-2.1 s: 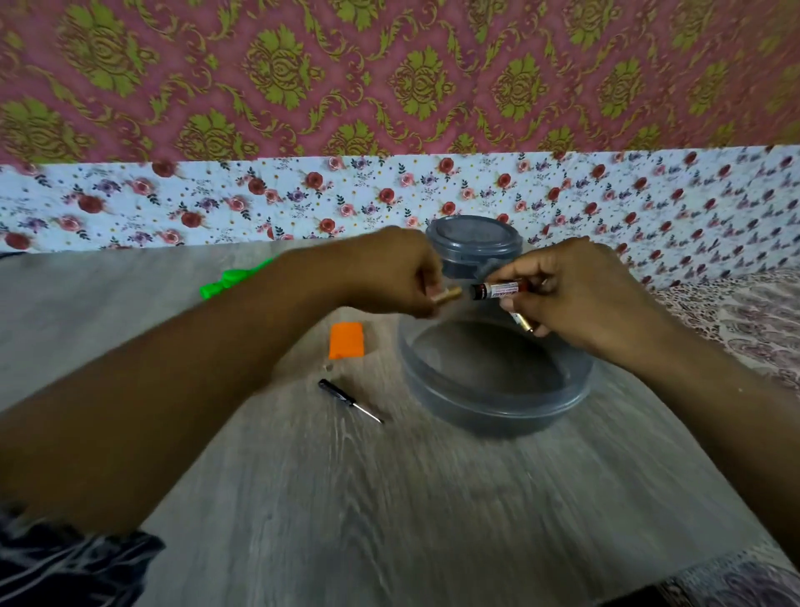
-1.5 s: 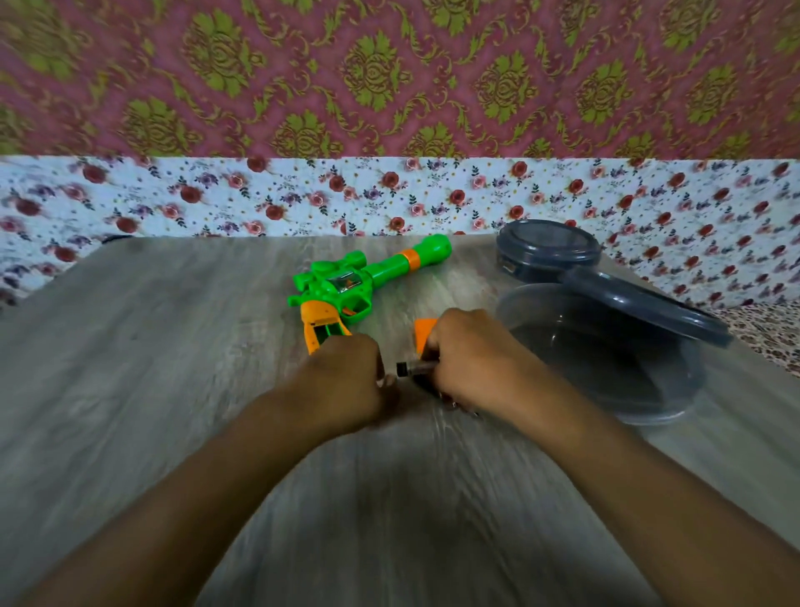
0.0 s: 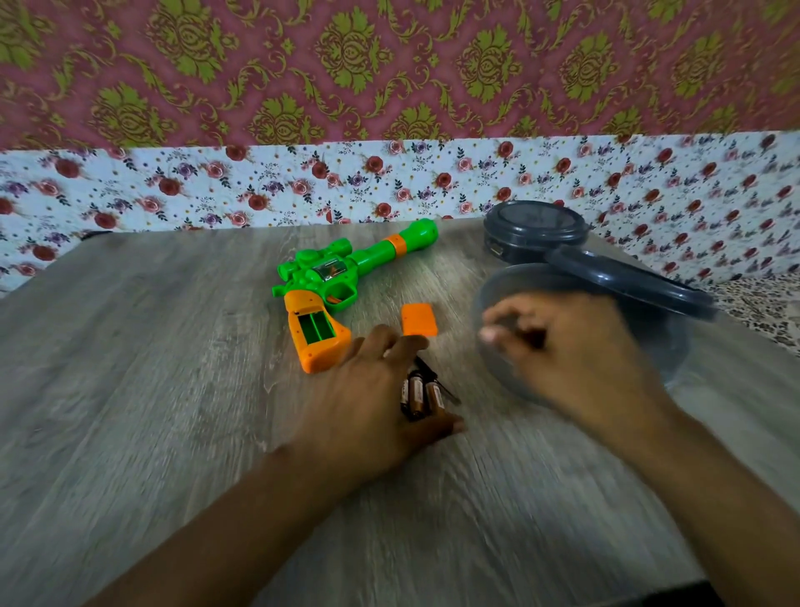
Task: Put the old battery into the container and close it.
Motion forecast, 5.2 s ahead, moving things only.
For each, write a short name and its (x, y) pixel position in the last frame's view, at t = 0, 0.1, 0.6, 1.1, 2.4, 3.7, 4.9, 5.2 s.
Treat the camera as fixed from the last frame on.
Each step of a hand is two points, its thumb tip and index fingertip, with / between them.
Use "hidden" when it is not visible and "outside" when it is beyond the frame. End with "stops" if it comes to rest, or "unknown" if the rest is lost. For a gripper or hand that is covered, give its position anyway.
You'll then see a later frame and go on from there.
large gray round container: (581, 335) (581, 335) (581, 335) (586, 365) (571, 377) (578, 373) (616, 338) (611, 336)
large gray container lid: (629, 282) (629, 282) (614, 277) (604, 295) (563, 310) (581, 319) (616, 287) (612, 288)
left hand: (473, 420)/(443, 330) (497, 415)/(461, 305) (574, 374)/(505, 272) (564, 384)/(505, 251) (523, 379)/(525, 325) (568, 283)/(537, 279) (571, 257)/(548, 276) (527, 237)/(492, 244)
right hand: (476, 328)/(471, 319) (538, 279)/(540, 265) (608, 291)/(602, 261) (551, 337)/(541, 314) (557, 278)/(576, 256) (553, 238)/(553, 254) (663, 278)/(657, 265) (673, 275)/(655, 273)

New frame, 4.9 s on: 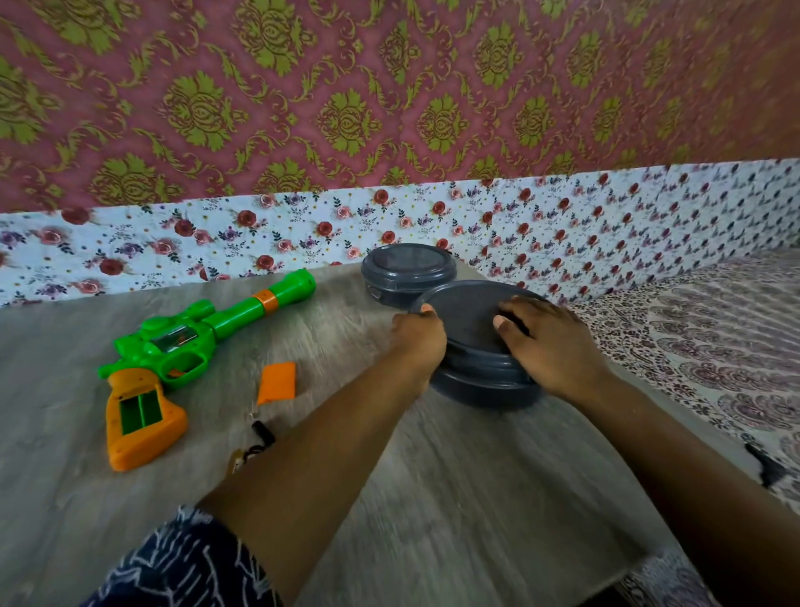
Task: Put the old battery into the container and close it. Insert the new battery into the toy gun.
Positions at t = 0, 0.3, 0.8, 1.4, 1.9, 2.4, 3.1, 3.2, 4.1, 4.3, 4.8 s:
green and orange toy gun: (178, 340) (178, 340) (174, 339) (183, 338) (196, 329) (167, 318) (196, 302) (194, 300) (202, 301) (201, 301) (208, 299)
large gray round container: (485, 369) (479, 368) (468, 354) stops
copper and black AA battery: hidden (273, 480) (273, 480) (274, 483) (268, 347) (201, 338) (196, 350) (187, 358) (162, 386) (155, 381) (173, 378)
left hand: (421, 300)/(411, 318) (364, 287)/(343, 294) (127, 377)/(72, 407) (181, 385)/(153, 411) (160, 371)/(151, 391) (118, 355)/(127, 361) (107, 346)/(137, 342) (104, 343)/(128, 342) (113, 347)/(147, 348) (112, 345)/(150, 346) (122, 343)/(150, 351)
right hand: (497, 313)/(498, 299) (500, 311)/(497, 307) (243, 433)/(292, 428) (244, 511)/(260, 450) (262, 369)/(251, 345) (178, 343)/(185, 339) (179, 337)/(189, 327) (171, 345)/(191, 334) (171, 398)/(159, 366) (152, 381)/(149, 366) (172, 362)/(165, 358)

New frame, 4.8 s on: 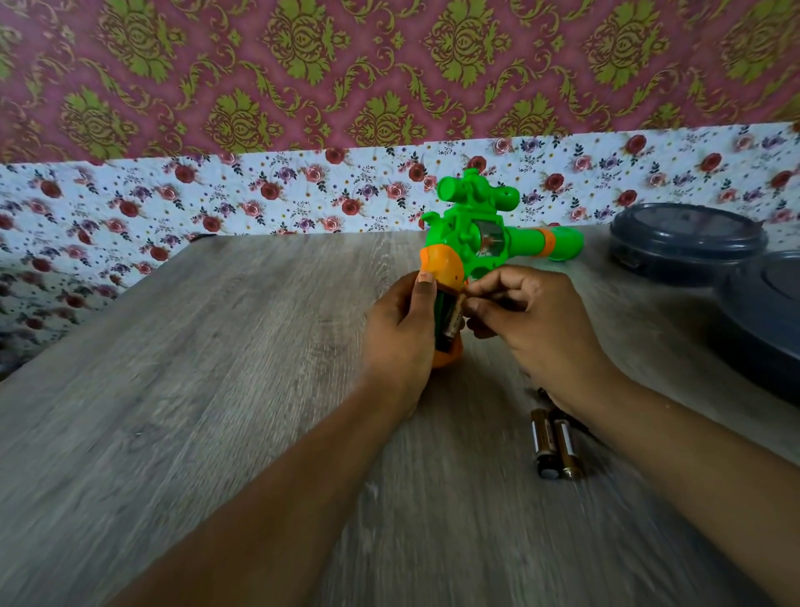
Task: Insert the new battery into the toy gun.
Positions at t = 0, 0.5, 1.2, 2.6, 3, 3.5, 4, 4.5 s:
copper and black AA battery: (455, 317) (451, 325) (444, 325) (438, 318) hidden hidden hidden hidden
copper and black AA battery: (544, 443) (544, 443) (544, 443) (463, 330) (441, 323) (459, 332) (450, 325) (449, 325)
left hand: (425, 271)/(455, 283) (432, 271)/(462, 285) (423, 271)/(453, 279) (416, 268)/(444, 280) (416, 272)/(449, 285) (452, 301)/(475, 291) (447, 306)/(447, 282) (445, 298)/(453, 288)
right hand: (463, 298)/(460, 293) (451, 304)/(453, 298) (465, 313)/(448, 296) (453, 373)/(454, 304) (437, 358)/(425, 298) (452, 297)/(487, 287) (514, 396)/(524, 376) (543, 490)/(546, 435)

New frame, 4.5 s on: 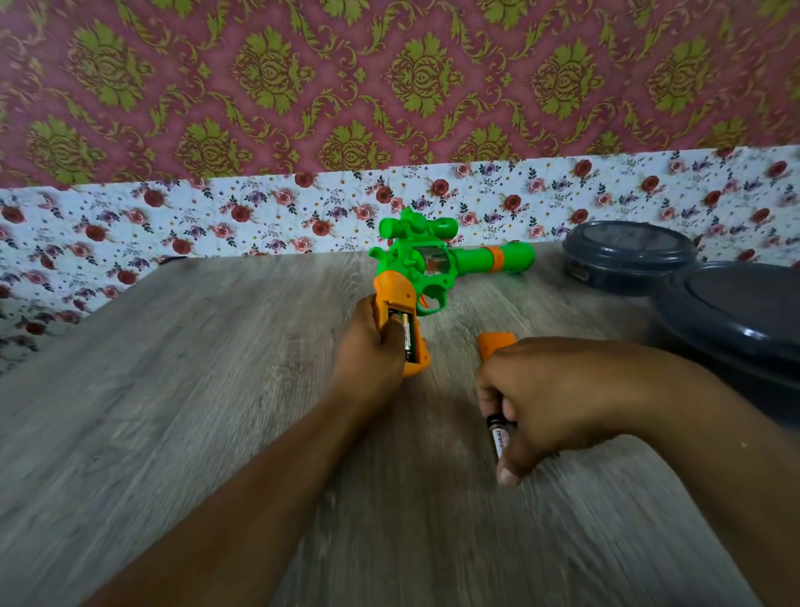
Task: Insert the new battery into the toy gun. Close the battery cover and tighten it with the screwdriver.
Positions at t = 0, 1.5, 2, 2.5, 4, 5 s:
green and orange toy gun: (425, 263) (413, 268) (413, 266) (417, 265) (405, 267) (413, 262)
orange battery cover: (495, 343) (495, 343) (495, 343) (495, 343) (503, 348) (385, 328)
copper and black AA battery: (408, 338) hidden hidden hidden (390, 334) hidden
copper and black AA battery: (501, 442) (394, 339) (386, 328) (386, 330) (375, 337) hidden
left hand: (403, 312)/(411, 303) (389, 321)/(396, 309) (372, 301)/(397, 316) (378, 304)/(397, 308) (359, 308)/(376, 313) (361, 299)/(392, 292)
right hand: (490, 488)/(497, 438) (403, 352)/(400, 353) (403, 342)/(401, 339) (406, 347)/(383, 342) (494, 363)/(489, 328) (395, 347)/(380, 301)

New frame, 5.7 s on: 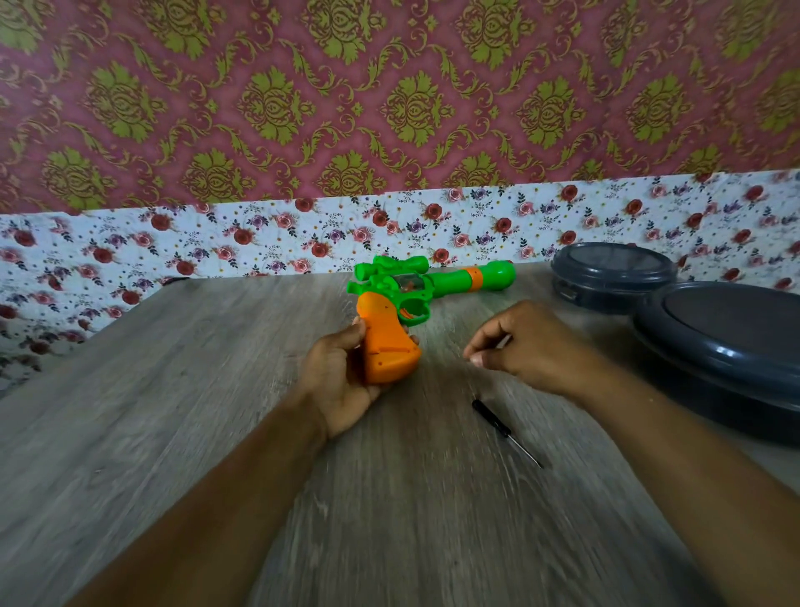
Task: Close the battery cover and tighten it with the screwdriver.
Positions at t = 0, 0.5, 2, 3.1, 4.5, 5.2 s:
green and orange toy gun: (404, 285) (407, 286) (419, 289) (428, 284) (429, 285) (417, 288)
orange battery cover: (388, 340) (391, 340) (399, 354) (409, 358) (402, 368) (395, 366)
tiny metal screw: hidden hidden (474, 390) (416, 336) (397, 342) (386, 342)
left hand: (370, 317)/(385, 321) (373, 317)/(399, 322) (382, 328)/(392, 325) (396, 327)/(411, 305) (401, 329)/(416, 300) (390, 324)/(405, 299)
right hand: (468, 360)/(460, 357) (411, 358)/(406, 339) (464, 392)/(464, 387) (412, 333)/(418, 337) (405, 351)/(396, 343) (424, 373)/(386, 343)

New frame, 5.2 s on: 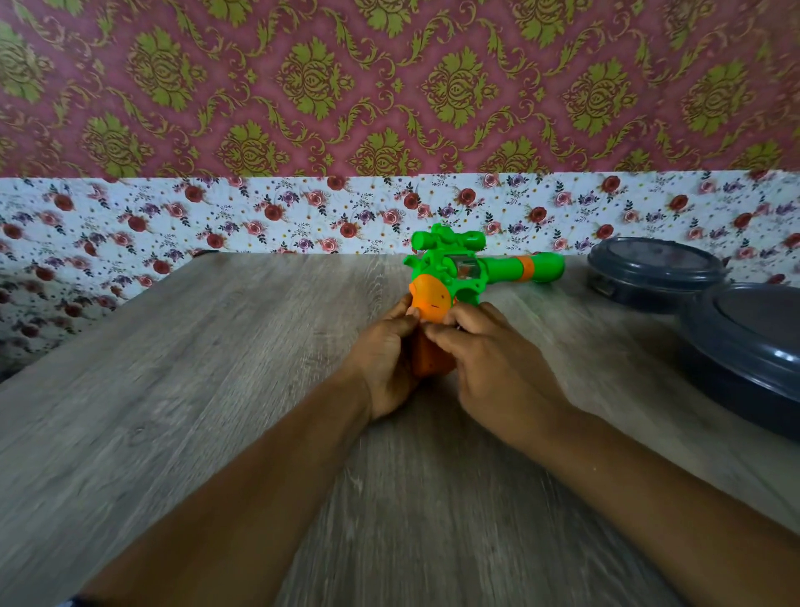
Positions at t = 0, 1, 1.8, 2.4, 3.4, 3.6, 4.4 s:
green and orange toy gun: (455, 272) (451, 276) (455, 278) (459, 279) (446, 275) (439, 281) (449, 280)
orange battery cover: (430, 349) (444, 329) (443, 335) (448, 342) (418, 343) (418, 345) (425, 354)
small black screwdriver: hidden (543, 425) (541, 418) (536, 410) (482, 305) (461, 313) (454, 325)
left hand: (425, 307)/(441, 283) (431, 319)/(442, 306) (429, 316)/(441, 314) (437, 331)/(454, 311) (394, 295)/(422, 308) (388, 295)/(423, 308) (368, 279)/(438, 308)
right hand: (459, 358)/(421, 325) (528, 440)/(558, 432) (510, 430)/(533, 414) (508, 413)/(527, 407) (479, 294)/(458, 295) (463, 306)/(451, 306) (445, 312)/(444, 329)

